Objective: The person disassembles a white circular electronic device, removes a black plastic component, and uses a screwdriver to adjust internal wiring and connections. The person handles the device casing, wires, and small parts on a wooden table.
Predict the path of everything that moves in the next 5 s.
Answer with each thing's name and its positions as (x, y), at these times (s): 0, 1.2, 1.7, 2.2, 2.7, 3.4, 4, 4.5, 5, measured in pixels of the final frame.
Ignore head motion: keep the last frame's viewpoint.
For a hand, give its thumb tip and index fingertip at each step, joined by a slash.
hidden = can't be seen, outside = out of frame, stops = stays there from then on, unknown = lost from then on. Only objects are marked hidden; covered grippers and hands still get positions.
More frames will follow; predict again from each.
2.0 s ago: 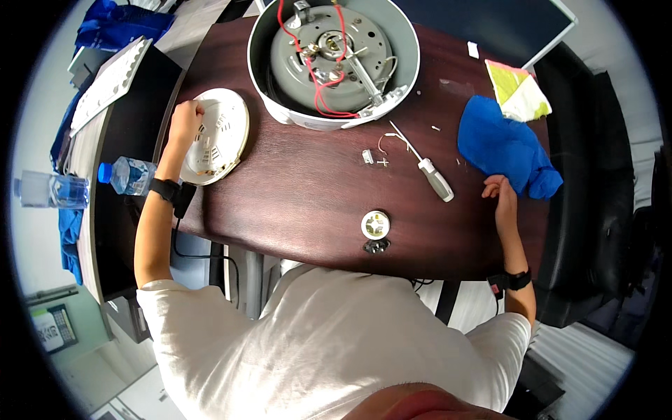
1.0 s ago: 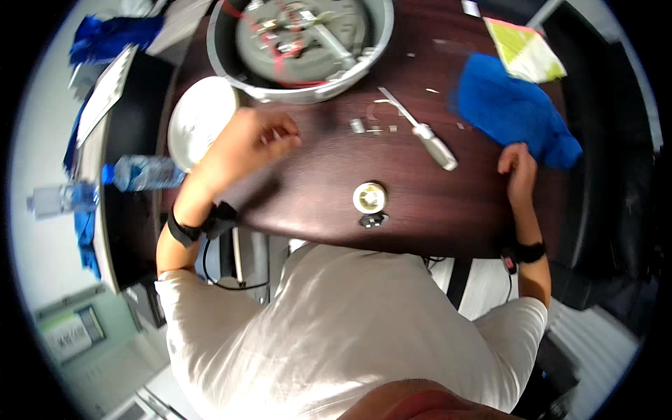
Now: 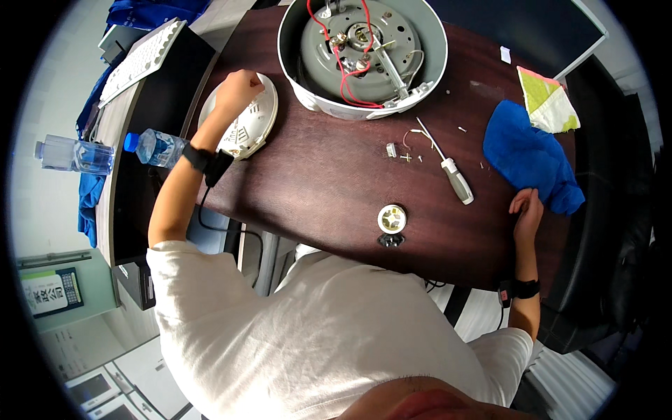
long red wire: (314, 16) (314, 16) (314, 16) outside (325, 8) (451, 28) outside hidden hidden
left hand: (263, 89)/(259, 87) (233, 52)/(240, 47) outside outside outside outside (228, 137)/(224, 133) (237, 146)/(234, 144) (234, 148)/(234, 143)
right hand: (536, 187)/(515, 200) (531, 180)/(516, 194) (523, 102)/(516, 114) outside outside outside outside (526, 20)/(504, 35) (420, 229)/(431, 214)

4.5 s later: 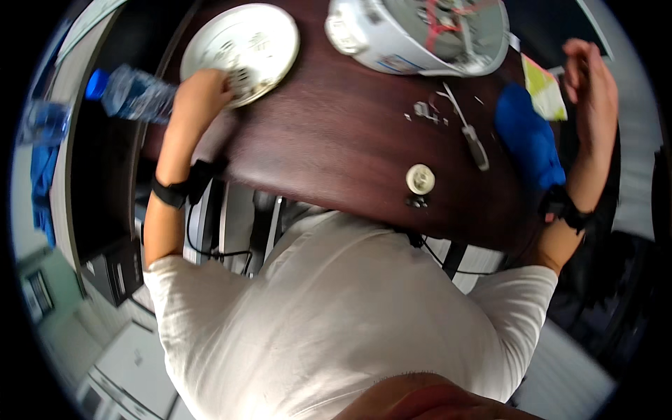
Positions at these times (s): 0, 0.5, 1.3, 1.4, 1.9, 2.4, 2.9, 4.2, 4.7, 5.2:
white round vented base cover: (242, 54) (242, 54) (242, 54) (242, 54) (242, 54) (240, 55) (242, 70) (250, 58) (246, 69) (250, 74)
black power socket: (418, 202) (418, 202) (448, 182) (451, 179) (412, 145) (284, 120) (269, 91) (241, 30) (223, 33) (236, 43)
left hand: (228, 91)/(222, 90) (223, 95)/(224, 88) (228, 89)/(227, 83) (230, 80)/(231, 71) (354, 106)/(355, 95) (250, 115)/(246, 93) (257, 107)/(247, 79) (238, 55)/(235, 28) (218, 68)/(220, 31) (238, 81)/(232, 37)
right hand: (587, 50)/(560, 46) (445, 190)/(454, 177) (442, 186)/(452, 177) (445, 183)/(452, 174) (418, 130)/(403, 131) (278, 107)/(282, 109) (260, 82)/(276, 76) (247, 8)/(255, 10) (229, 18)/(240, 6) (247, 21)/(258, 7)

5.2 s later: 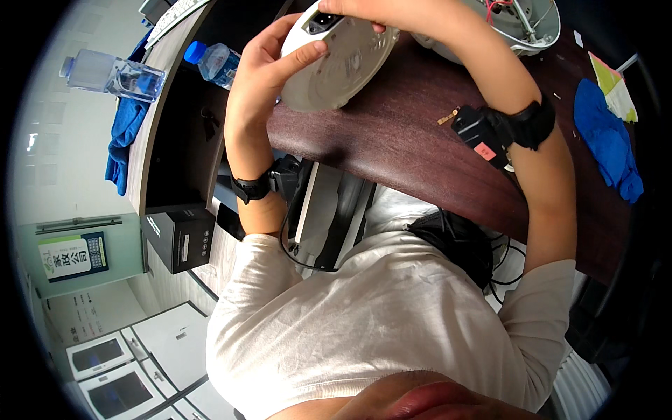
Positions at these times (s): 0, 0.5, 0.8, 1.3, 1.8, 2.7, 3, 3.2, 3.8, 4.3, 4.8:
white round vented base cover: (338, 59) (335, 69) (334, 74) (339, 79) (353, 78) (361, 77) (352, 77) (355, 78) (355, 76) (346, 76) (338, 71)
black power socket: (322, 21) (336, 42) (339, 54) (351, 59) (370, 56) (382, 58) (361, 58) (362, 59) (342, 56) (324, 55) (278, 54)
left hand: (326, 49)/(319, 21) (289, 39)/(330, 31) (314, 41)/(346, 28) (325, 47)/(355, 34) (346, 49)/(370, 36) (347, 42)/(375, 39) (310, 36)/(351, 17) (312, 38)/(353, 19) (335, 60)/(338, 26) (315, 56)/(325, 27) (264, 60)/(286, 31)
right hand: (330, 2)/outside (337, 18)/(343, 6) (340, 27)/(342, 14) (345, 30)/(348, 19) (380, 56)/(376, 18) (378, 57)/(387, 27) (358, 61)/(379, 20) (366, 61)/(380, 21) (379, 65)/(369, 38) (375, 79)/(364, 57) (368, 83)/(362, 63)

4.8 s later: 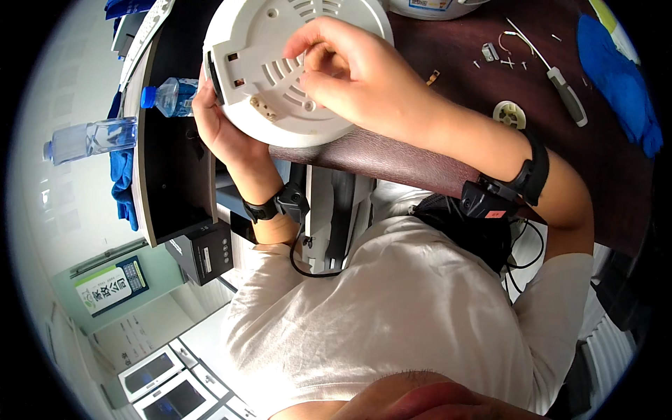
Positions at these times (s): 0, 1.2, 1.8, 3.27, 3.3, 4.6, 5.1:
white round vented base cover: (294, 65) (287, 37) (255, 38) (226, 67) (228, 64) (298, 41) (316, 64)
black power socket: (214, 78) hidden hidden (195, 81) (203, 78) (286, 62) (283, 67)
small white round knob: (509, 115) (509, 115) (509, 115) (509, 115) (509, 115) hidden (570, 96)
grey-handled screwdriver: (554, 76) (554, 76) (554, 76) (554, 76) (554, 76) (554, 76) (574, 70)
left hand: (200, 90)/(216, 51) (234, 69)/(246, 42) (229, 80)/(233, 60) (189, 84)/(183, 64) (196, 79)/(187, 59) (278, 62)/(263, 32) (265, 63)/(276, 28)
right hand: (304, 81)/(292, 61) (367, 6)/(361, 5) (362, 85)/(364, 68) (579, 45)/(586, 53) (577, 45)/(585, 54) (527, 105)/(528, 65) (573, 78)/(579, 52)

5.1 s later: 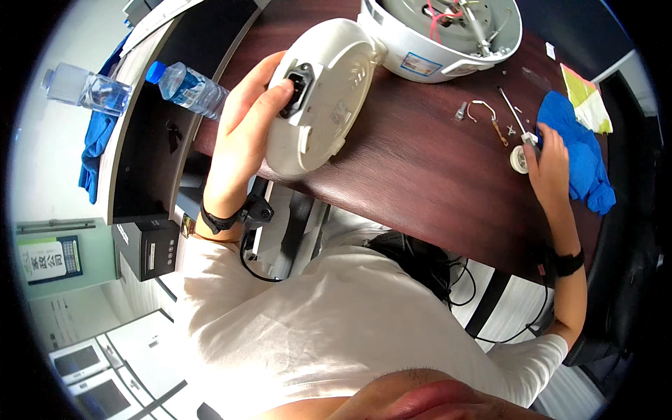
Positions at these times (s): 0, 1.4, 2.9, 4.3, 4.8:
white round vented base cover: (322, 97) (344, 104) (365, 131) (367, 117) (367, 119)
black power socket: (296, 90) (362, 105) (368, 113) (374, 69) (378, 74)
left hand: (287, 82)/(299, 55) (341, 144)/(353, 60) (300, 140)/(367, 75) (329, 82)/(350, 68) (340, 98)/(364, 77)
right hand: (527, 144)/(538, 123) (377, 121)/(364, 77) (396, 118)/(396, 60) (399, 80)/(400, 57) (397, 88)/(408, 45)

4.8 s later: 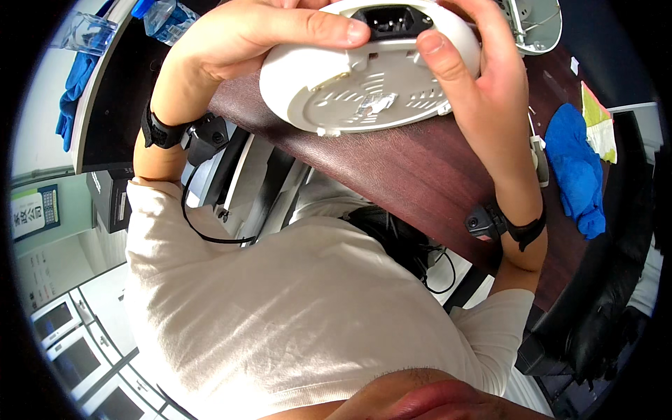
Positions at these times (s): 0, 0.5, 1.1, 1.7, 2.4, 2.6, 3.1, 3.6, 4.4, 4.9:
white round vented base cover: (368, 71) (360, 79) (346, 80) (334, 80) (341, 97) (350, 102) (356, 105) (378, 102) (556, 23) outside
black power socket: (392, 22) (396, 31) (424, 14) (442, 9) (393, 58) (402, 67) (401, 78) (385, 106) hidden hidden
left hand: (339, 37)/(373, 27) (335, 11)/(364, 36) (336, 19)/(374, 49) (280, 47)/(360, 36) (317, 40)/(383, 50) (378, 67)/(393, 63) (380, 92)/(396, 59) (366, 113)/(342, 82) unknown
right hand: (412, 42)/outside (395, 50)/(409, 4) (442, 41)/(432, 14) (453, 30)/(433, 10) (411, 77)/(411, 30) (405, 81)/(401, 33) (415, 101)/(405, 42) (407, 107)/(409, 82) unknown

